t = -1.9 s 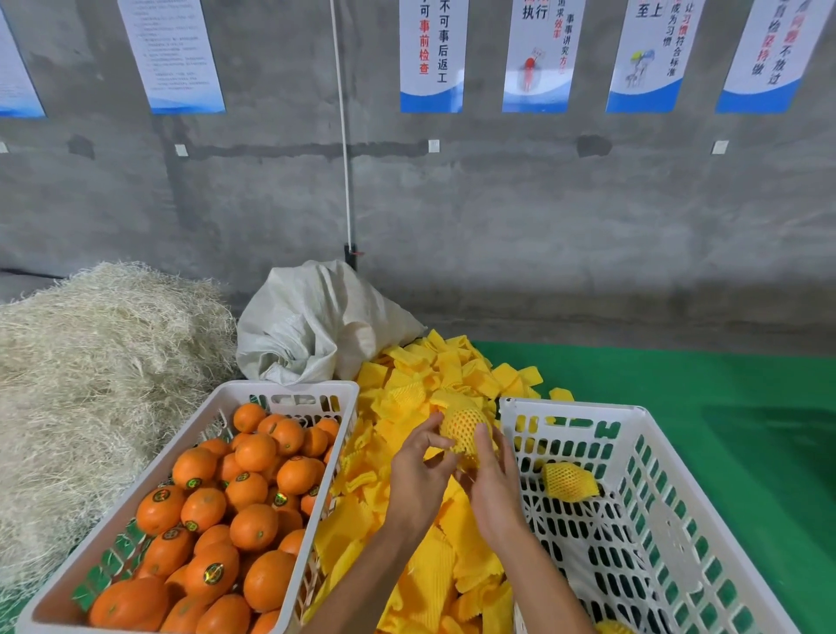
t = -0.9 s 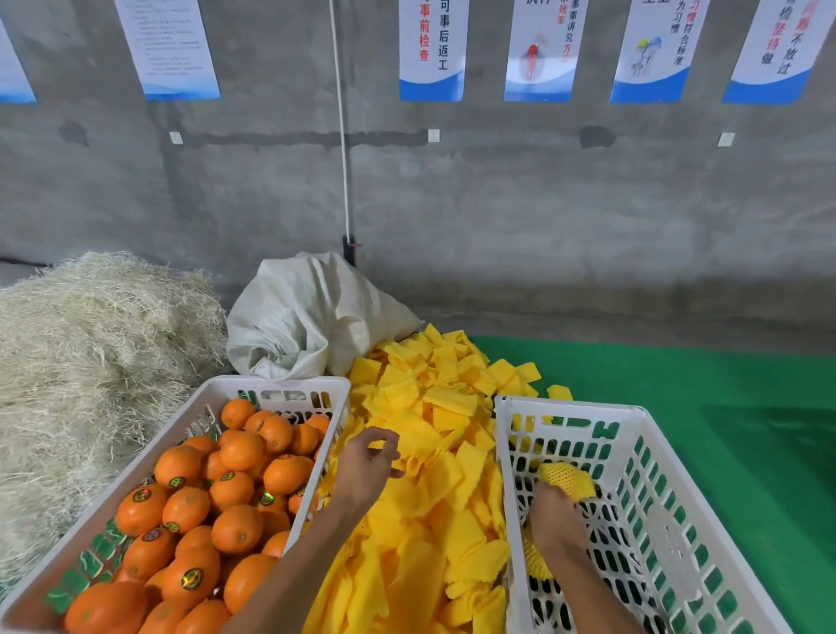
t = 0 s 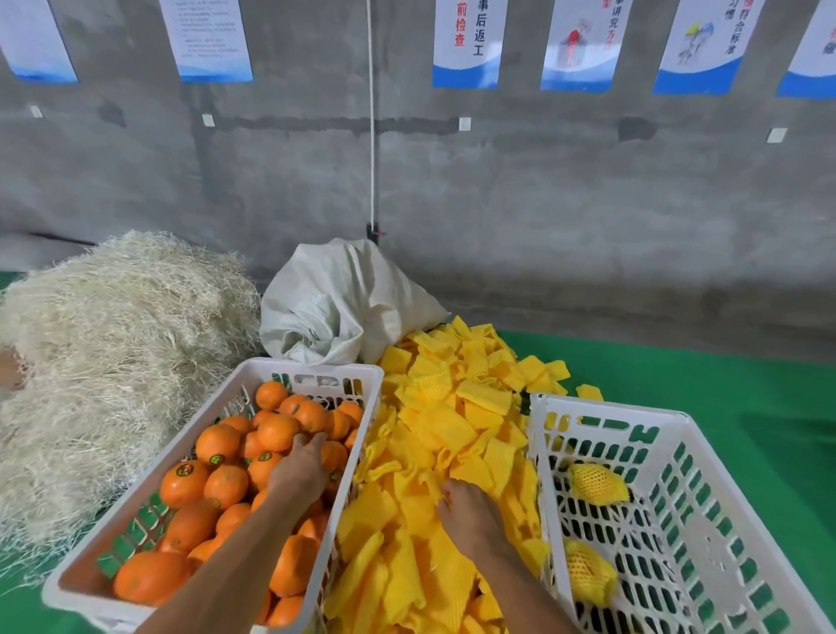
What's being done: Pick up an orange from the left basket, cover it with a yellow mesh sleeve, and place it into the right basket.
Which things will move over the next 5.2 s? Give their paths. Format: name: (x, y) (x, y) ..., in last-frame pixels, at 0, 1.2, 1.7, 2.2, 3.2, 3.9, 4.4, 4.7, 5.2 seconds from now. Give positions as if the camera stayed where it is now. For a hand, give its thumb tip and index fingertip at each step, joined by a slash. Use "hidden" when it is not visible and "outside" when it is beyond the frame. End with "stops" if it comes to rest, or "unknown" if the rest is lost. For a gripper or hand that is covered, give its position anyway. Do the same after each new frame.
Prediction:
orange: hidden (417, 476) (403, 467) (394, 470) (389, 469) (419, 452) (428, 439) (437, 443) (445, 446)
yellow mesh sleeve: hidden (452, 472) (436, 464) (437, 465) (443, 485) (450, 443) (431, 431) (437, 440) (447, 444)
left hand: (324, 457)/(318, 433) (451, 477)/(437, 457) (440, 461)/(422, 450) (415, 453)/(412, 452) (418, 466)/(411, 459) (423, 435)/(431, 423) (438, 426)/(428, 413) (461, 462)/(437, 407) (435, 435)/(447, 414)
right hand: (441, 495)/(443, 487) (463, 465)/(449, 464) (453, 453)/(440, 461) (450, 454)/(435, 456) (455, 465)/(443, 462) (461, 432)/(451, 443) (444, 454)/(430, 457) (470, 437)/(467, 425) (469, 428)/(459, 423)

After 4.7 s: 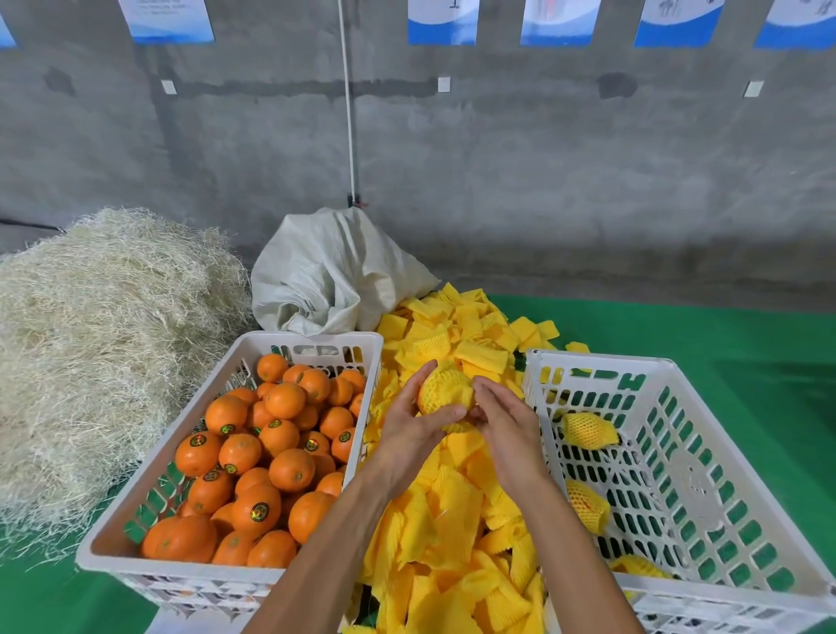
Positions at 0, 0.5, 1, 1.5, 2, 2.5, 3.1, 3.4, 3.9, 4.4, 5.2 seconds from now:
orange: (445, 395) (453, 397) (456, 410) (453, 412) (446, 405) (484, 407) (592, 440) (574, 453) stops
yellow mesh sleeve: (445, 392) (455, 396) (456, 409) (453, 416) (446, 405) (484, 407) (592, 440) (574, 453) stops
left hand: (470, 410)/(443, 363) (443, 388)/(452, 369) (423, 385)/(445, 398) (428, 399)/(434, 401) (415, 378)/(423, 391) (463, 379)/(471, 371) (576, 421)/(566, 396) (570, 422)/(557, 394) (417, 375)/(400, 355) (320, 462)/(309, 449) (391, 355)/(389, 355)
right hand: (476, 388)/(472, 377) (475, 380)/(464, 376) (484, 378)/(475, 379) (490, 387)/(475, 392) (467, 385)/(469, 382) (482, 388)/(493, 388) (583, 436)/(608, 433) (583, 442)/(579, 439) (443, 383)/(446, 381) (379, 428)/(381, 417) (438, 382)/(431, 393)

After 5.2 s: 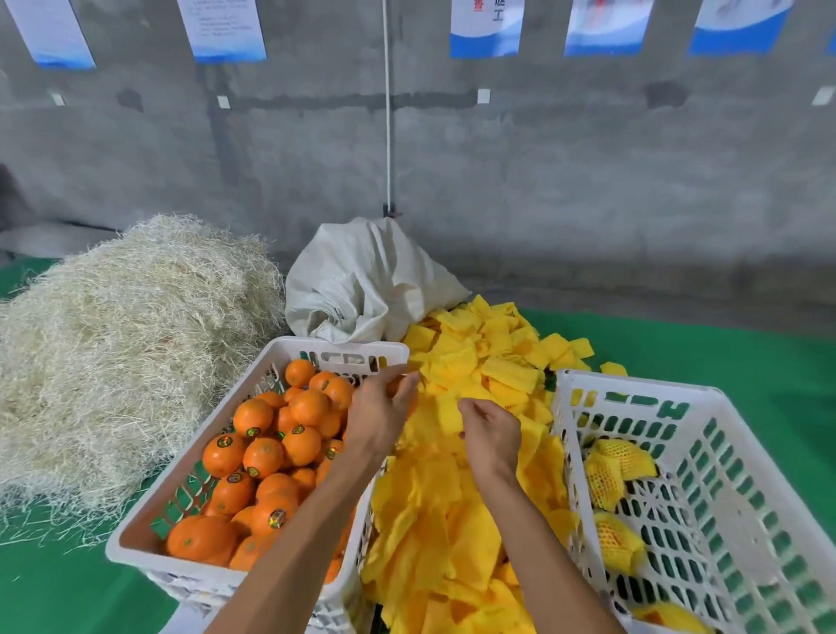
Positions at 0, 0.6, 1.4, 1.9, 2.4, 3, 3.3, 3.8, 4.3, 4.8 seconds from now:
orange with sticker: (402, 392) (466, 450) (450, 471) (441, 473) (452, 466) (472, 440) (463, 439) (451, 455) (452, 451) (443, 438)
yellow mesh sleeve: (451, 410) (491, 426) (478, 451) (465, 457) (490, 442) (483, 465) (465, 471) (484, 455) (459, 422) (429, 423)
left hand: (415, 370)/(413, 369) (491, 436)/(478, 424) (457, 443)/(464, 442) (450, 438)/(457, 447) (463, 449)/(467, 448) (478, 430)/(472, 413) (463, 417)/(475, 420) (460, 447)/(470, 444) (468, 461)/(448, 426) (464, 440)/(436, 421)
right hand: (462, 399)/(454, 411) (523, 415)/(513, 419) (514, 411)/(497, 438) (465, 441)/(467, 433) (512, 416)/(529, 409) (470, 436)/(467, 428) (483, 429)/(466, 429) (487, 413)/(483, 408) (475, 400)/(471, 387) (459, 426)/(459, 405)

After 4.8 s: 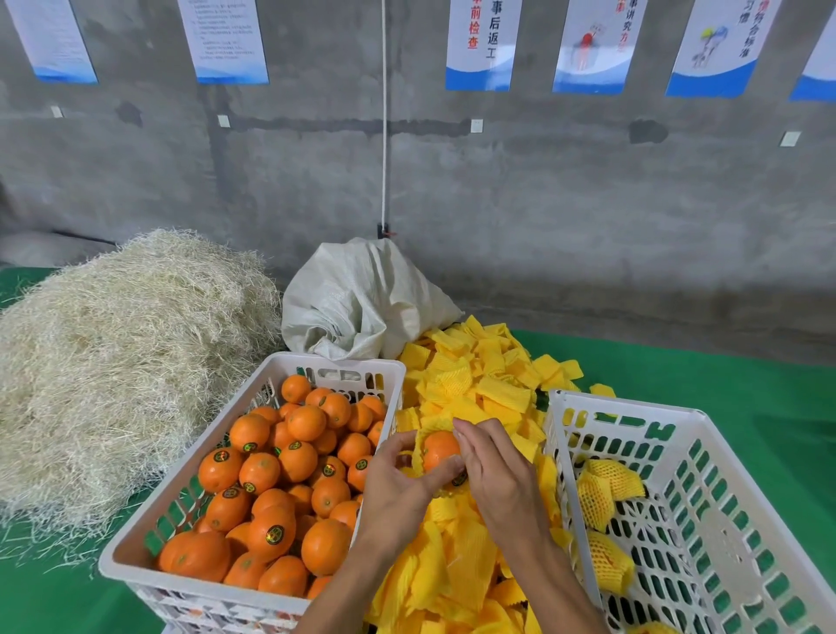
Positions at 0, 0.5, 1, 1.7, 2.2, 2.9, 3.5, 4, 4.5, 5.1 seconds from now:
orange with sticker: (443, 454) (441, 416) (441, 427) (456, 438) (467, 450) (492, 431) (600, 508) (592, 506) stops
yellow mesh sleeve: (430, 438) (446, 396) (442, 410) (450, 429) (467, 445) (492, 431) (600, 508) (592, 506) stops
left hand: (464, 455)/(436, 436) (444, 405)/(434, 387) (460, 429)/(447, 409) (476, 449)/(455, 396) (485, 466)/(463, 417) (507, 452)/(479, 400) (583, 490)/(577, 452) (536, 467)/(522, 435) (365, 449)/(363, 418) (343, 503)/(318, 501)
right hand: (459, 441)/(459, 421) (476, 411)/(478, 393) (479, 424)/(478, 420) (476, 424)/(467, 404) (479, 456)/(477, 429) (515, 448)/(502, 436) (600, 538)/(622, 500) (587, 491)/(591, 471) (451, 447)/(454, 426) (412, 484)/(408, 473)

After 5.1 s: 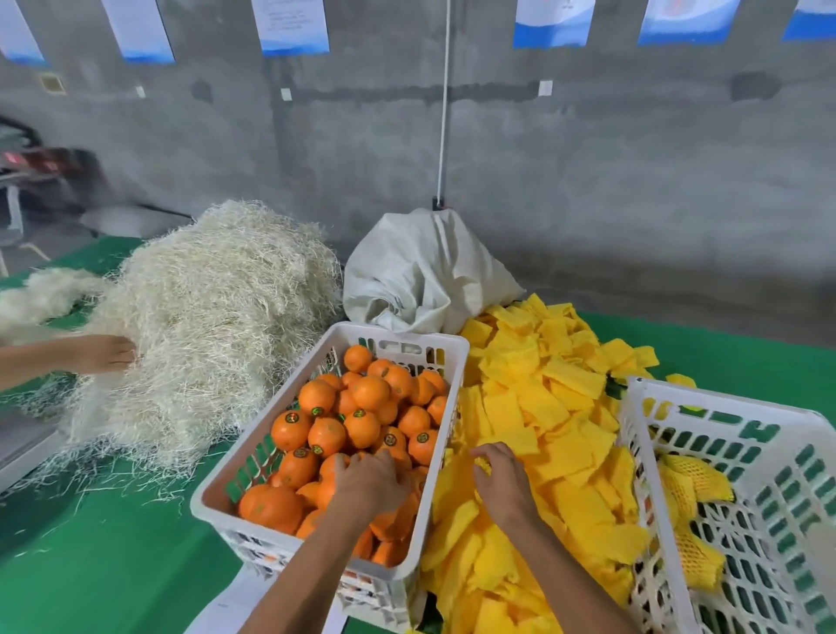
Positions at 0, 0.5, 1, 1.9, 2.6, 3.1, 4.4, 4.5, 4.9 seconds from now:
orange with sticker: hidden (391, 499) (451, 426) (499, 462) (515, 514) (508, 467) (545, 431) (546, 438) (538, 436)
yellow mesh sleeve: hidden (482, 439) (492, 417) (545, 437) (552, 473) (542, 447) (542, 468) (541, 474) (542, 413)
left hand: (407, 474)/(382, 469) (411, 493)/(391, 472) (472, 421)/(481, 416) (516, 443)/(511, 435) (547, 460)/(554, 484) (533, 415)/(534, 424) (568, 437)/(544, 421) (573, 450)/(544, 424) (564, 448)/(522, 398)
right hand: (476, 462)/(471, 451) (491, 421)/(496, 410) (507, 404)/(504, 391) (566, 437)/(555, 433) (572, 431)/(543, 442) (559, 410)/(538, 415) (575, 404)/(556, 414) (586, 403)/(568, 413) (587, 406)/(580, 394)

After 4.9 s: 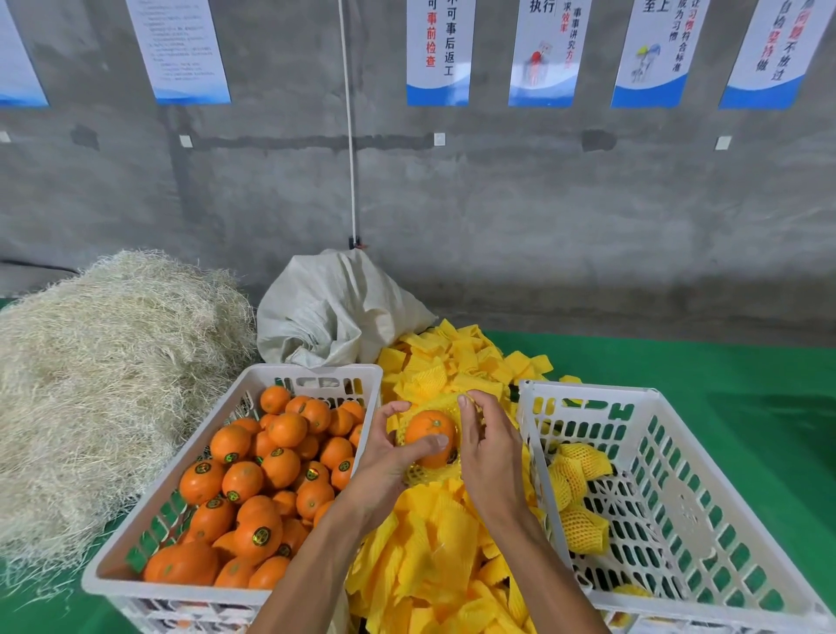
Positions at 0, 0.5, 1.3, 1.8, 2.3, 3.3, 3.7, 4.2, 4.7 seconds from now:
orange with sticker: (431, 437) (441, 433) (440, 436) (410, 434) (413, 431) (424, 421) (420, 413) (420, 416) (424, 423)
left hand: (449, 442)/(418, 407) (440, 448)/(427, 426) (461, 457)/(436, 420) (443, 435)/(411, 425) (446, 427)/(411, 421) (412, 408)/(435, 404) (421, 403)/(442, 400) (434, 410)/(434, 404) (442, 411)/(420, 390)
right hand: (465, 404)/(461, 395) (440, 412)/(444, 407) (466, 396)/(465, 393) (436, 416)/(431, 417) (430, 410)/(428, 411) (459, 395)/(468, 385) (458, 395)/(468, 385) (451, 410)/(442, 419) (445, 406)/(444, 398)

